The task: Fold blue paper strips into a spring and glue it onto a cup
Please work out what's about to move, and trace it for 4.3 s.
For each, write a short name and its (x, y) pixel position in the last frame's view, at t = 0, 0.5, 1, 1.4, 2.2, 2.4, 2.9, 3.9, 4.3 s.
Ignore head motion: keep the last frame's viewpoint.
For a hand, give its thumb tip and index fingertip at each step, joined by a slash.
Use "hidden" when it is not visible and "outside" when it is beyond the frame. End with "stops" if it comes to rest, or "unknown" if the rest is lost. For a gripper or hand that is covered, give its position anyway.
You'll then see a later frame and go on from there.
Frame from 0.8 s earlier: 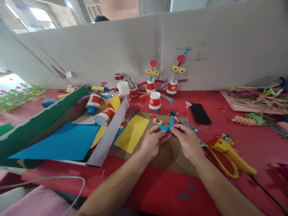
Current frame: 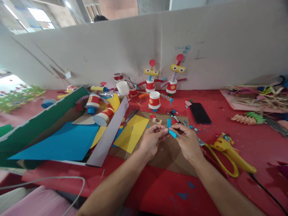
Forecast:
blue folded paper strip spring: (171, 129) (167, 126) (167, 125) (168, 125) (167, 125) (167, 125) (169, 125) (171, 127) (168, 123)
right hand: (169, 129)/(168, 128) (168, 130)/(165, 126) (169, 128)/(166, 126) (170, 127)/(167, 126) (168, 128)/(167, 125) (169, 128)/(167, 125) (169, 128)/(167, 124) (170, 128)/(167, 126) (168, 129)/(166, 123)

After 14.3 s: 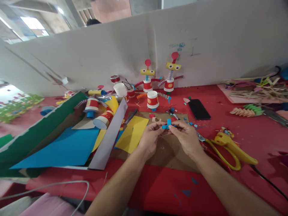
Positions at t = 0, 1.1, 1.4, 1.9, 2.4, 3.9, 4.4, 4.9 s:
blue folded paper strip spring: (167, 125) (167, 125) (165, 124) (165, 125) (164, 124) (163, 123) (160, 122) (162, 123)
scissors with red and yellow handles: (207, 143) (207, 143) (207, 143) (207, 143) (207, 143) (207, 143) (204, 149) (189, 157)
left hand: (168, 128)/(167, 124) (169, 126)/(165, 124) (167, 126)/(165, 124) (167, 124)/(167, 125) (167, 127)/(161, 123) (165, 126)/(163, 121) (162, 126)/(159, 120) (164, 127)/(161, 123)
right hand: (169, 126)/(169, 124) (168, 130)/(164, 123) (169, 126)/(169, 125) (169, 126)/(169, 127) (168, 129)/(167, 125) (214, 156)/(211, 147) (208, 164)/(210, 146) (189, 172)/(195, 152)

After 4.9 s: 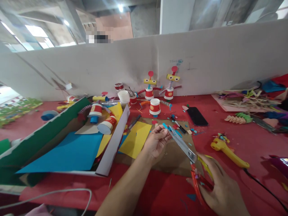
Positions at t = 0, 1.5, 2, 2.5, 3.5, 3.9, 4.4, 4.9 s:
blue folded paper strip spring: (167, 128) (168, 129) (170, 129) (170, 130) (175, 133) stops
scissors with red and yellow handles: (194, 159) (196, 147) (202, 147) stops
yellow hot glue gun: (227, 151) (227, 151) (223, 146) (237, 140) (215, 156) (210, 157) (204, 161) (211, 163)
left hand: (169, 131)/(165, 128) (169, 133)/(167, 127) (169, 132)/(166, 129) (170, 132)/(169, 131) (175, 137)/(175, 133) (177, 136)/(174, 133) (178, 136)/(174, 134) (175, 135)/(173, 133)
right hand: (193, 174)/(198, 155) (200, 156)/(200, 148) (222, 149)/(224, 146) (224, 145)/(223, 151) (205, 161)/(202, 166) (199, 164)/(195, 162) (198, 165)/(195, 155) (205, 166)/(202, 158)

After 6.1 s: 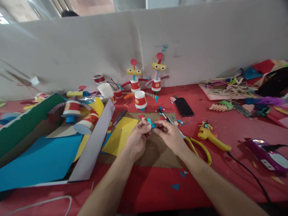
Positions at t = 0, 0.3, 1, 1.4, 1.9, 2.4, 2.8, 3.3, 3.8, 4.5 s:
blue folded paper strip spring: (152, 124) (154, 126) (155, 129) (155, 129) (156, 131) (157, 131) (156, 128) (157, 127) (155, 127) (158, 127)
left hand: (153, 126)/(148, 125) (156, 129)/(149, 129) (156, 131)/(147, 132) (157, 131)/(148, 132) (157, 133)/(149, 132) (159, 133)/(152, 134) (158, 129)/(152, 132) (159, 129)/(157, 127) (156, 127)/(151, 123) (158, 129)/(155, 127)
right hand: (154, 130)/(152, 125) (157, 131)/(155, 126) (158, 133)/(155, 129) (157, 132)/(155, 128) (158, 133)/(155, 131) (159, 132)/(156, 130) (158, 130)/(156, 127) (161, 131)/(159, 126) (158, 131)/(156, 125) (161, 127)/(160, 125)

